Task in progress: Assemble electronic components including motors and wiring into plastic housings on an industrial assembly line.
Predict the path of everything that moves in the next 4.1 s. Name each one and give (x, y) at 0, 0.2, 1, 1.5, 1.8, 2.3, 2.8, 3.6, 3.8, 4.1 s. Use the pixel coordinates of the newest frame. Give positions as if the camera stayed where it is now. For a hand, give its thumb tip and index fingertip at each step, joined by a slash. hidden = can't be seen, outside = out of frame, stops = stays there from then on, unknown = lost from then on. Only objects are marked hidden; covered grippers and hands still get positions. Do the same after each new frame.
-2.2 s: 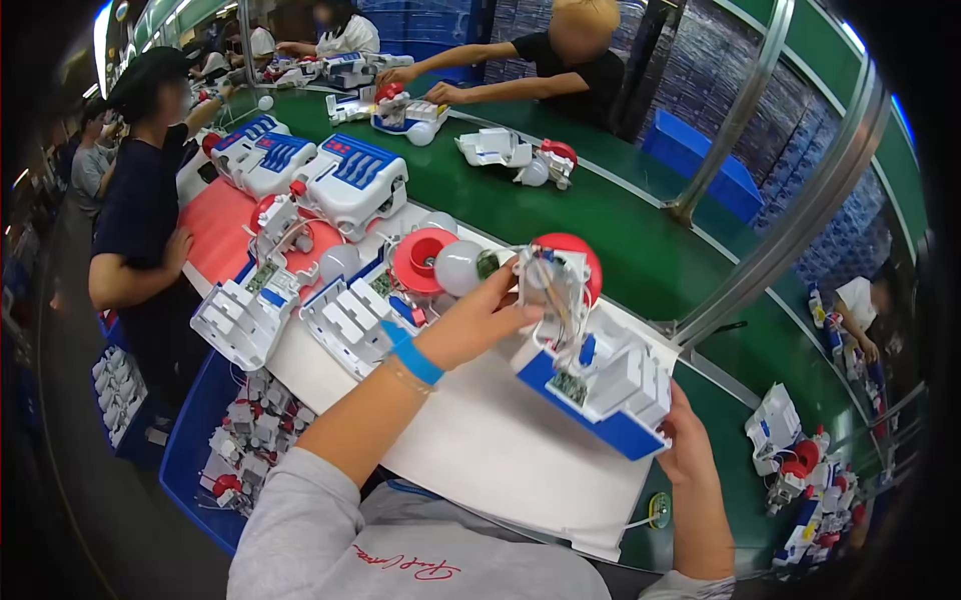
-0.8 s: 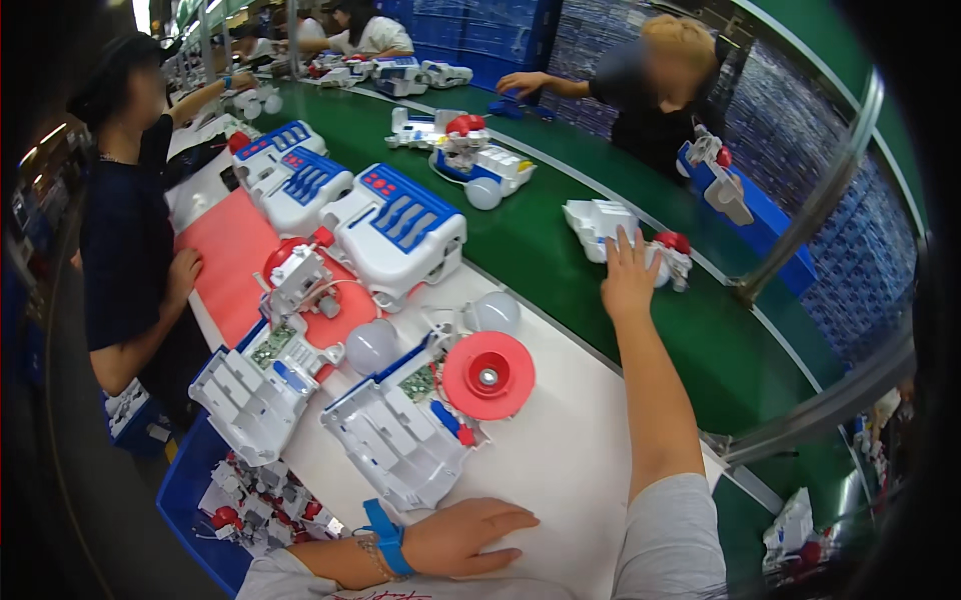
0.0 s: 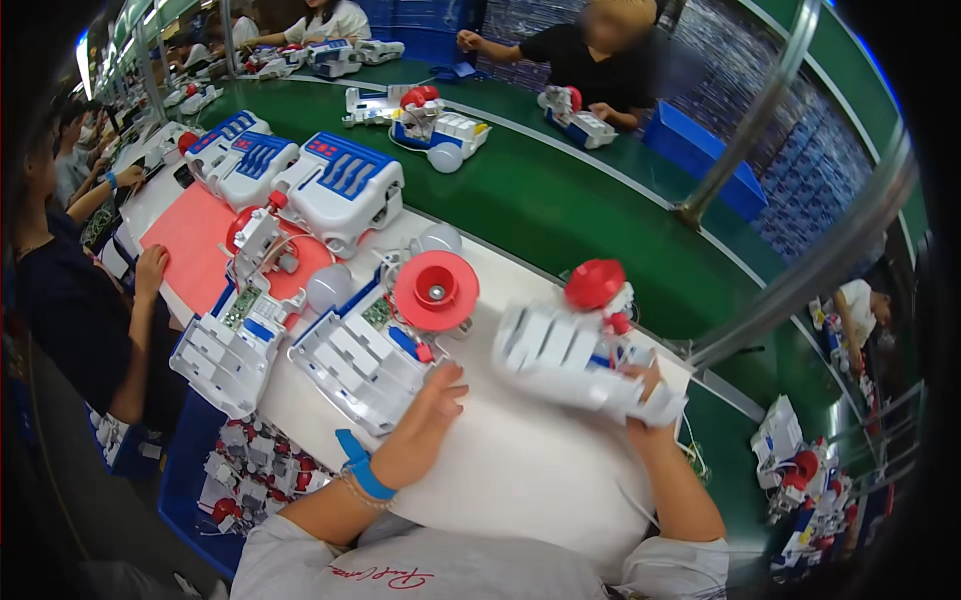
white and blue toy assembly with red wheel and bulb: (583, 352) (564, 426) (602, 465) (637, 483) (606, 465) (568, 440) (542, 437) (568, 468) (546, 459) (529, 446)
left hand: (452, 406)/(452, 367) (428, 383)/(453, 360) (567, 382)/(564, 311) (551, 408)/(568, 368) (548, 406)/(555, 339) (550, 419)/(529, 330) (548, 420)/(505, 318) (549, 461)/(511, 358) (534, 460)/(495, 367) (515, 468)/(456, 372)
right hand: (612, 400)/(619, 379) (597, 459)/(593, 451) (622, 403)/(639, 368) (615, 353)/(603, 323) (644, 384)/(591, 329) (603, 322)/(573, 296) (544, 548)/(523, 534) (610, 431)/(610, 412) (589, 445)/(579, 425) (553, 456)/(557, 446)

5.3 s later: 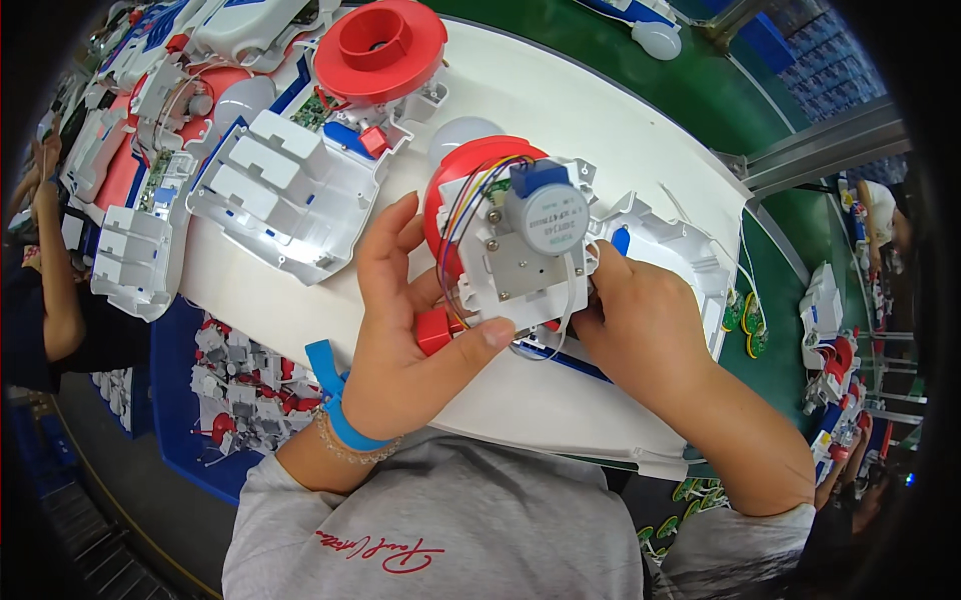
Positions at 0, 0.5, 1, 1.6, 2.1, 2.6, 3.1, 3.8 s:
left hand: (508, 328)/(406, 193) (505, 327)/(394, 193) (505, 327)/(399, 195) (502, 333)/(413, 203) (493, 341)/(407, 203) (502, 339)/(416, 202) (501, 318)/(414, 194) (493, 300)/(402, 188)
right hand: (589, 310)/(591, 268) (589, 307)/(591, 275) (590, 304)/(591, 278) (596, 305)/(595, 295) (597, 318)/(590, 299) (599, 315)/(590, 299) (594, 299)/(591, 295) (592, 283)/(600, 273)

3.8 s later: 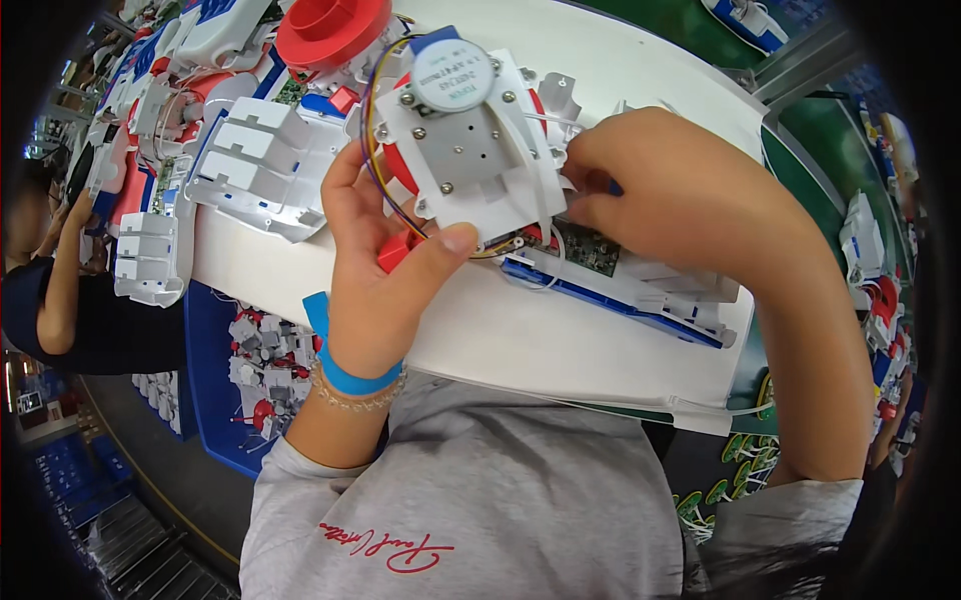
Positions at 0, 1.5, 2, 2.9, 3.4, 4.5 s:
white and blue toy assembly with red wheel and bulb: (510, 187) (506, 185) (514, 182) (520, 187) (519, 189) (553, 190)
left hand: (467, 228)/(370, 137) (464, 237)/(371, 134) (456, 229)/(360, 135) (475, 248)/(369, 138) (478, 250)/(374, 138) (505, 261)/(366, 122)
right hand: (591, 208)/(602, 198) (601, 212)/(594, 192) (629, 175)/(610, 169) (609, 198)/(596, 192) (615, 219)/(601, 202) (617, 212)/(600, 181)

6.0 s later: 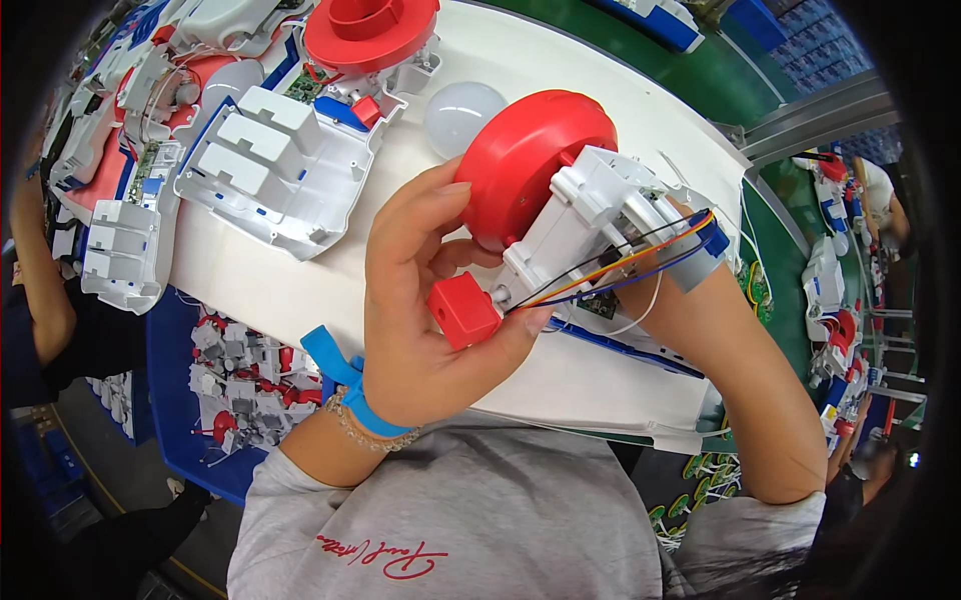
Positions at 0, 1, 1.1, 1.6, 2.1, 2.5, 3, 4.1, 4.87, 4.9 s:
white and blue toy assembly with red wheel and bulb: (586, 225) (580, 242) (585, 243) (565, 233) (583, 239) (594, 239) (579, 217) (620, 252) outside outside
round green and yellow circuit board with white wire: hidden hidden (745, 413) (739, 439) (739, 388) (730, 343) hidden hidden hidden hidden
left hand: (532, 316)/(457, 179) (511, 287)/(416, 164) (515, 280)/(418, 158) (498, 286)/(410, 170) (509, 284)/(445, 176) (522, 293)/(462, 179) (543, 294)/(462, 159) (596, 295)/(576, 147) (462, 342)/(468, 260) (446, 352)/(452, 270)
right hand: (608, 264)/(600, 238) (706, 441)/(719, 421) (662, 454)/(675, 431) (636, 444)/(649, 423) (763, 352)/(756, 339) (738, 294)/(725, 284) (643, 267)/(625, 245) (691, 318)/(693, 264) (616, 15)/(623, 9) (606, 10)/(614, 5)

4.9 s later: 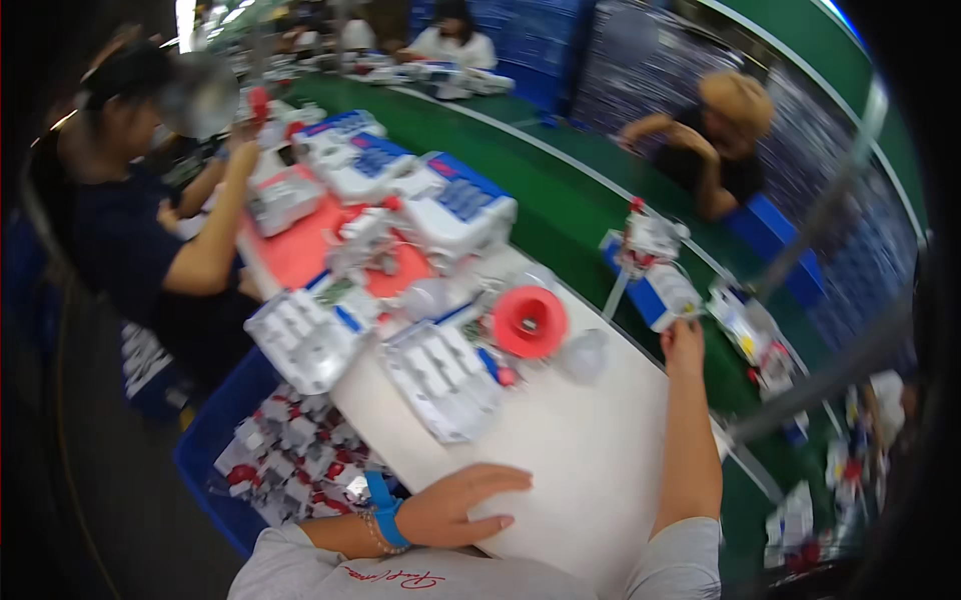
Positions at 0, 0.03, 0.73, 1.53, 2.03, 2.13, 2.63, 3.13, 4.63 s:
white and blue toy assembly with red wheel and bulb: (653, 270) (650, 262) (646, 244) stops
white and blue toy assembly with red wheel and bulb: (473, 357) (473, 357) (464, 359) (557, 402) (577, 447) (575, 447) (590, 462) (614, 457) (550, 420)
left hand: (507, 515)/(528, 477) (497, 516)/(518, 479) (416, 409)/(403, 363) (474, 368)/(468, 325) (537, 450)/(547, 386) (510, 486)/(537, 397) (540, 521)/(550, 462) (587, 512)/(621, 468) (539, 456)/(533, 408)
right hand: (674, 316)/(682, 307) (670, 308)/(678, 301) (520, 413)/(520, 381) (554, 497)/(568, 461) (606, 509)/(611, 486) (603, 514)/(608, 489) (580, 558)/(618, 510) (645, 524)/(675, 474) (581, 475)/(580, 456)

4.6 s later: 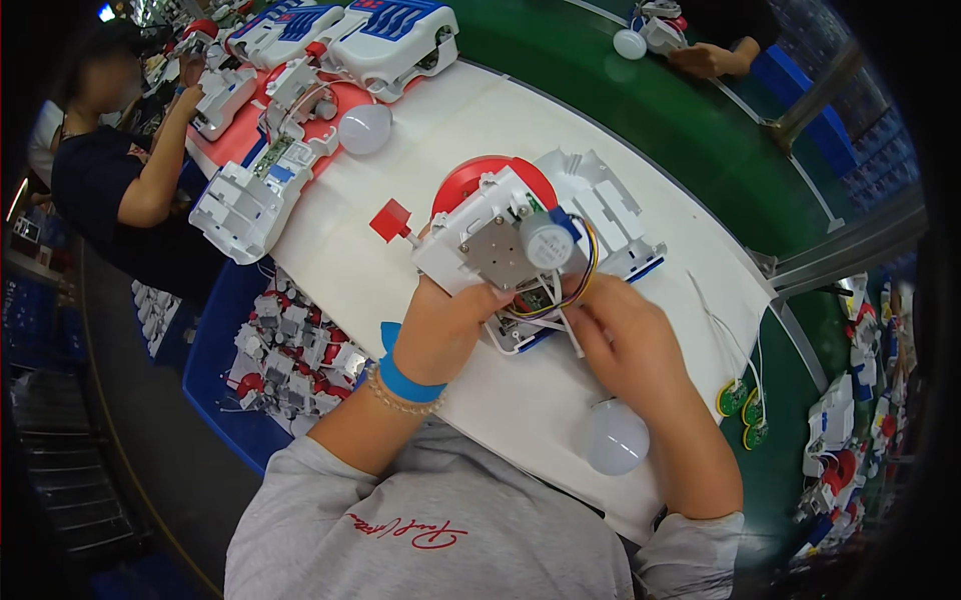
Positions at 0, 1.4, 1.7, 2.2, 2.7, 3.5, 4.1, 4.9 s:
white and blue toy assembly with red wheel and bulb: (526, 240) (471, 250) (465, 261) (474, 253) (479, 247) (492, 248) (469, 256) (473, 248)
left hand: (507, 286)/(499, 225) (493, 317)/(383, 227) (483, 339)/(378, 248) (487, 347)/(375, 250) (488, 340)/(370, 245) unknown
right hand: (575, 315)/(571, 288) (520, 295)/(522, 278) (516, 302)/(520, 291) (530, 297)/(523, 290) (533, 297)/(521, 285) (527, 300)/(497, 274) (571, 302)/(557, 285) (539, 278)/(534, 273)

